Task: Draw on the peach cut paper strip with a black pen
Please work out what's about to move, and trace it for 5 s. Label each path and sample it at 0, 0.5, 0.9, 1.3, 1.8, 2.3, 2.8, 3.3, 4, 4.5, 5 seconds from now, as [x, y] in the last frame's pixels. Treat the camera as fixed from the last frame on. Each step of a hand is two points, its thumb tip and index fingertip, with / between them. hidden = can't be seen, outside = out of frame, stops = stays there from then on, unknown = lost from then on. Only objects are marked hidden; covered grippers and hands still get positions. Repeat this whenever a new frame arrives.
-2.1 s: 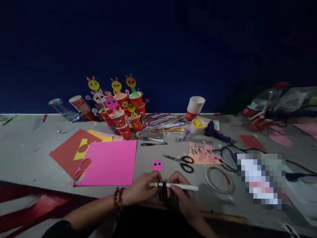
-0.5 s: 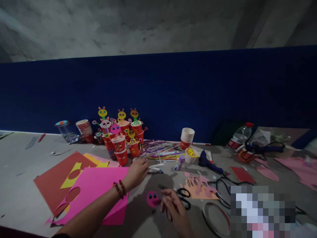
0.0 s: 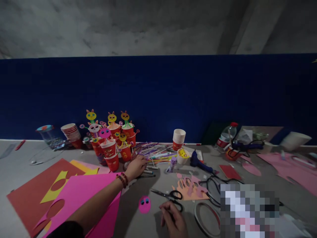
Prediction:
pink round paper face: [145, 204] [145, 204] [145, 204] [145, 204] [145, 204] [144, 203] [144, 202] [146, 203] [145, 203] [140, 197] [134, 189]
left hand: [146, 164]/[147, 165] [145, 158]/[147, 159] [134, 168]/[136, 167] [138, 169]/[139, 171] [134, 189]/[134, 187] [144, 212]/[143, 196] [144, 210]/[143, 196] [144, 210]/[143, 199] [140, 210]/[143, 198] [136, 201]/[138, 193] [128, 190]/[131, 181]
right hand: [163, 206]/[160, 212] [162, 207]/[160, 215] [160, 207]/[159, 215] [160, 207]/[159, 215] [159, 208]/[158, 214] [160, 208]/[159, 214] [159, 208]/[158, 214] [159, 208]/[158, 215] [155, 210]/[154, 211] [153, 205]/[151, 200] [200, 196]/[199, 197]

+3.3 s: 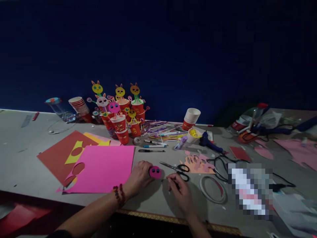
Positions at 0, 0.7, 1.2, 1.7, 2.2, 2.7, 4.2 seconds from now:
pink round paper face: [156, 173] [155, 172] [151, 167] [145, 161] stops
left hand: [154, 177]/[153, 169] [150, 177]/[152, 168] [146, 170]/[148, 164] [139, 161]/[141, 154] [146, 166]/[149, 163] [146, 166]/[149, 167] [148, 167]/[150, 167]
right hand: [169, 178]/[167, 182] [165, 179]/[164, 180] [163, 175]/[161, 171] [210, 172]/[208, 173] [197, 172]/[187, 161] [200, 169]/[192, 164] [193, 161]/[194, 162]

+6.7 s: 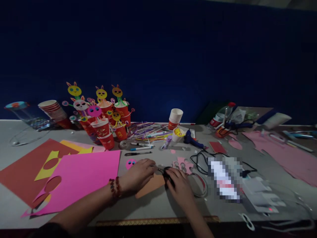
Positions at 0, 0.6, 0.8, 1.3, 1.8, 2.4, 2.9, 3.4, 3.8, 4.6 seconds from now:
peach cut paper strip: [151, 186] [158, 182] [149, 185] [151, 182] stops
left hand: [152, 176]/[158, 172] [149, 197]/[155, 190] [144, 176]/[148, 174] [134, 152]/[134, 152] [133, 148]/[133, 149] [137, 149]/[136, 147] [134, 149]/[135, 148] stops
right hand: [169, 178]/[165, 171] [169, 178]/[165, 173] [162, 186]/[157, 182] [164, 183]/[158, 181] [164, 183]/[159, 181] [165, 183]/[160, 180] stops

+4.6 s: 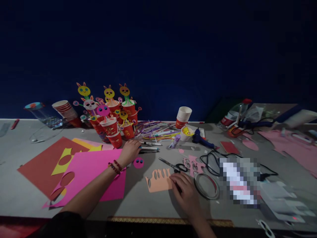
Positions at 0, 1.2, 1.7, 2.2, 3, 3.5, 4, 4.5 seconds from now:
black pen: [148, 151] [146, 152] [148, 152] [158, 159] [181, 212] [199, 187] [166, 188] [163, 184]
left hand: [140, 148]/[141, 146] [136, 153]/[137, 151] [137, 153]/[138, 151] [148, 160]/[148, 159] [162, 218]/[161, 222] [133, 189]/[133, 191] [147, 207]/[153, 192] [147, 207]/[153, 192]
right hand: [174, 182]/[170, 179] [174, 182]/[169, 180] [174, 182]/[170, 179] [170, 183]/[168, 177] [174, 206]/[168, 219] [187, 184]/[183, 184] [160, 186]/[162, 188] [160, 183]/[161, 188]

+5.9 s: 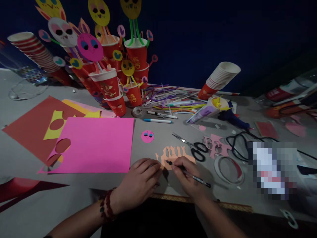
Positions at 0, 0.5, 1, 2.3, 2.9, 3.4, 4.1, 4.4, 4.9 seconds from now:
right hand: [174, 164]/[175, 171] [174, 164]/[175, 171] [174, 166]/[175, 173] [178, 169]/[179, 178] [175, 164]/[176, 171] [175, 164]/[176, 171] [175, 163]/[176, 171] [176, 164]/[177, 171] [178, 165]/[179, 174]

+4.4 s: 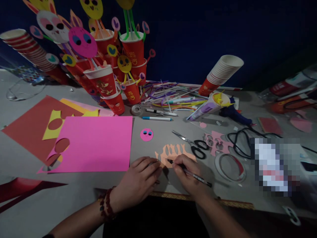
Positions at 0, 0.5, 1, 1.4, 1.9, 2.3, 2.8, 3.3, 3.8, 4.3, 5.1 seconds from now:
black pen: [190, 173] [191, 174] [192, 175] [192, 175] [191, 176] [196, 170] [198, 172] [195, 170] stops
right hand: [176, 163]/[177, 170] [178, 164]/[178, 172] [178, 165]/[179, 174] [178, 166]/[179, 174] [178, 167]/[179, 176] [180, 162]/[181, 164] [181, 163]/[182, 168] [180, 161]/[181, 168] [179, 161]/[180, 167] [179, 161]/[180, 167] [180, 163]/[182, 171]

